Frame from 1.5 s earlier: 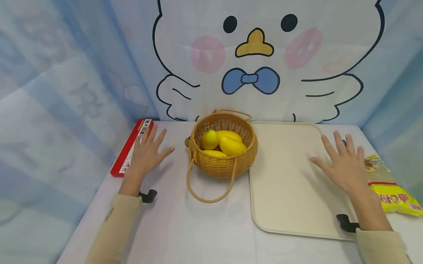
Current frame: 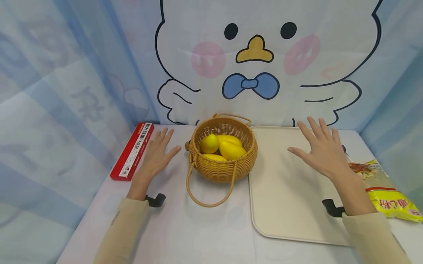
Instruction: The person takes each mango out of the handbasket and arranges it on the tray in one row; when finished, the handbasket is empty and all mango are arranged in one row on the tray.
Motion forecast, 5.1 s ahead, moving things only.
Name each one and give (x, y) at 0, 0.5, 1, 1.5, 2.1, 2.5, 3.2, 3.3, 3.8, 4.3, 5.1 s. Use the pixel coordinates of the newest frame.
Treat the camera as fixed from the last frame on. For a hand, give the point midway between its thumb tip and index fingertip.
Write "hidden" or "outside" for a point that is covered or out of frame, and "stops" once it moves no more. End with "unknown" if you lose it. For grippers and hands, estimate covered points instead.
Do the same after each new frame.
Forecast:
yellow mango: (210, 144) (210, 144) (210, 144) (210, 144) (210, 144) (210, 144) (208, 144) (208, 144) (208, 142) (218, 136) (242, 119)
right hand: (294, 135) (272, 130) (249, 130) (230, 134) (215, 138) (210, 139) (207, 142) (207, 142) (209, 140) (219, 135) (245, 121)

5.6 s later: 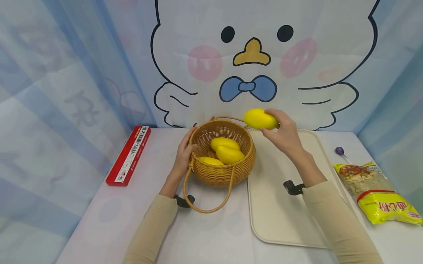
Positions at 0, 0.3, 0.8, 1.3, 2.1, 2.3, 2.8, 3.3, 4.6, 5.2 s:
yellow mango: (260, 120) (265, 123) (262, 133) (259, 135) stops
right hand: (264, 121) (268, 124) (265, 132) (263, 134) (262, 136) (264, 136) (268, 132) (264, 123) (224, 135) (222, 147)

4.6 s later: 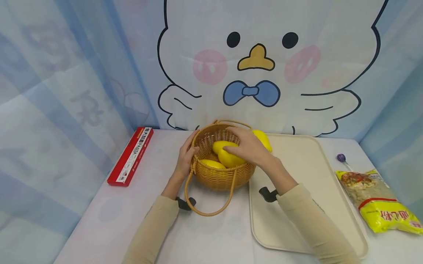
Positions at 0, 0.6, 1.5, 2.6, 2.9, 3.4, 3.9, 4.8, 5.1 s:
yellow mango: (230, 158) (228, 156) (225, 161) (220, 148) (221, 142) (229, 129) (251, 121) (276, 126) (279, 130)
right hand: (227, 138) (225, 150) (228, 160) (219, 146) (222, 139) (230, 127) (251, 120) (277, 123) (279, 128)

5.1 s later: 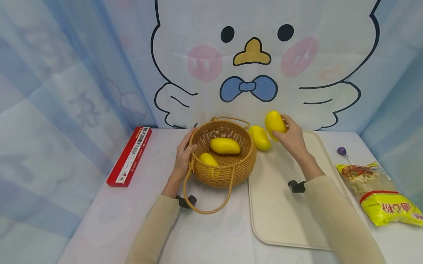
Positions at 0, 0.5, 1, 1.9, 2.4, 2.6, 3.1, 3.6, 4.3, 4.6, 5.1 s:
yellow mango: (276, 125) (276, 134) (276, 138) (278, 140) stops
right hand: (278, 123) (281, 131) (280, 134) (284, 135) (286, 131) (284, 128) (274, 123) (256, 120) (226, 133) (221, 137) (218, 141)

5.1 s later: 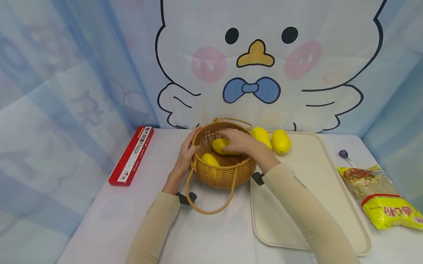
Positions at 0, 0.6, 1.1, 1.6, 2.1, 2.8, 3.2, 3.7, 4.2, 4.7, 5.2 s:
yellow mango: (225, 147) (224, 147) (220, 153) (219, 155) (218, 153) (213, 140) (214, 139) (217, 136) (224, 127) (237, 121) (245, 118)
right hand: (220, 141) (221, 144) (219, 150) (218, 151) (217, 149) (214, 139) (216, 137) (219, 134) (226, 127) (239, 121) (246, 118)

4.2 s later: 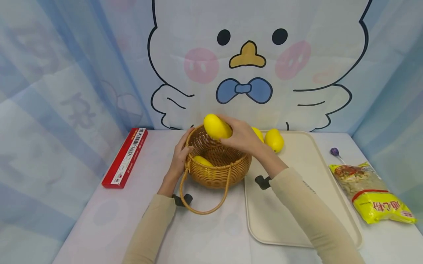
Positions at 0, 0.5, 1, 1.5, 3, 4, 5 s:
yellow mango: (217, 128) (230, 122) (238, 119) (257, 117) (292, 134) (289, 139) (290, 140)
right hand: (220, 127) (232, 121) (239, 118) (258, 115) (294, 132) (292, 139) (290, 133)

